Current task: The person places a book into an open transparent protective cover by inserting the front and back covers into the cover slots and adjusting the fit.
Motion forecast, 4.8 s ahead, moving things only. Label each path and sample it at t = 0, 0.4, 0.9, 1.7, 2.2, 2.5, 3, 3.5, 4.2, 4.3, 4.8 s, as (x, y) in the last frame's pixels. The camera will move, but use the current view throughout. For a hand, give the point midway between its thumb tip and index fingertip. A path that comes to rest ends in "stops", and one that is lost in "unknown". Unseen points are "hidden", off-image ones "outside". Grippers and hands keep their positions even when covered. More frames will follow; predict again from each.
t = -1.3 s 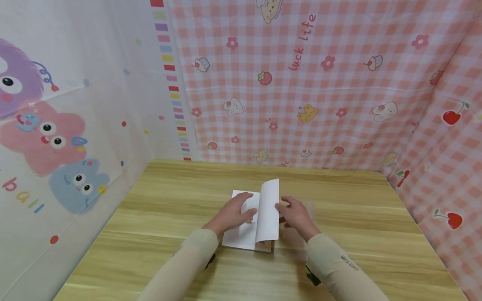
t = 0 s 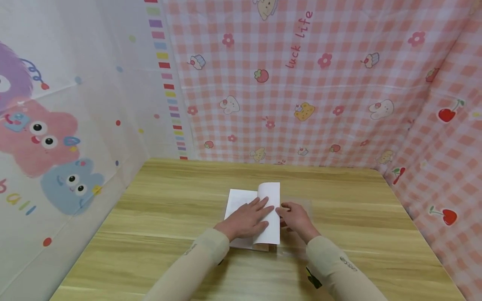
left hand: (268, 211) (269, 213) (270, 216) (272, 220) unknown
right hand: (276, 204) (278, 205) (285, 205) (284, 216) (284, 217) (284, 217) (278, 218) stops

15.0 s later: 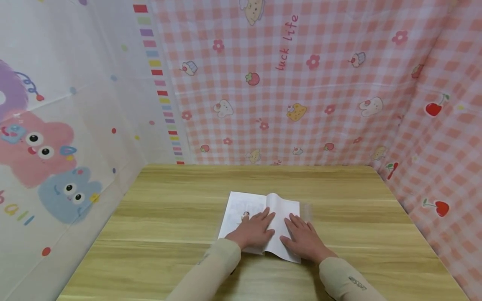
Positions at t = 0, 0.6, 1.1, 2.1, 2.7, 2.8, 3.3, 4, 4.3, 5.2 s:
left hand: (272, 218) (273, 221) (273, 226) (271, 225) (269, 227) unknown

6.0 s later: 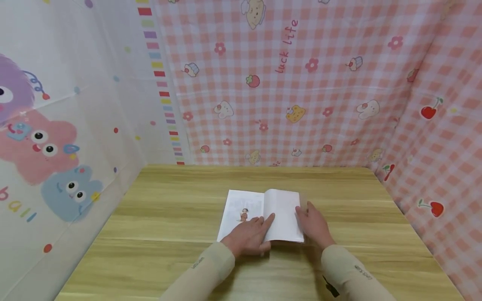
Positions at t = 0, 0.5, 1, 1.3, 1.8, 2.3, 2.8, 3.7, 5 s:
paperback book with illustrated cover: (263, 217) (263, 216) (256, 217) (250, 219) (248, 216) (246, 217) (246, 218) (245, 218) (274, 197)
transparent plastic book cover: (295, 216) (290, 209) (274, 210) (262, 212) (251, 215) (246, 218) (246, 218) (245, 218) (274, 197)
left hand: (269, 224) (274, 222) (267, 191) (262, 188) (241, 194) (235, 205) (240, 214) (258, 221) (266, 192)
right hand: (299, 202) (298, 189) (278, 187) (263, 198) (265, 207) (269, 210) (276, 210) (277, 211) (278, 195)

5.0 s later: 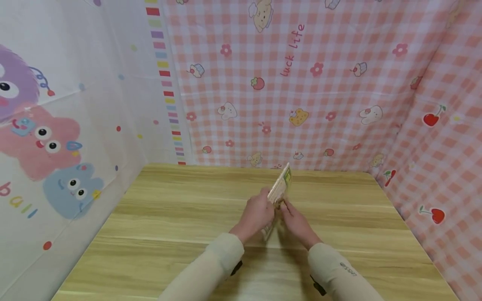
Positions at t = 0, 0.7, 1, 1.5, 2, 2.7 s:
paperback book with illustrated cover: (276, 199) (276, 205) (271, 210) (266, 220) (265, 224) (264, 224)
transparent plastic book cover: (276, 199) (276, 205) (271, 210) (266, 220) (265, 224) (264, 224)
left hand: (269, 194) (256, 195) (250, 202) (243, 210) (243, 215) (249, 222)
right hand: (280, 198) (295, 201) (293, 203) (288, 209) (286, 214) (282, 218)

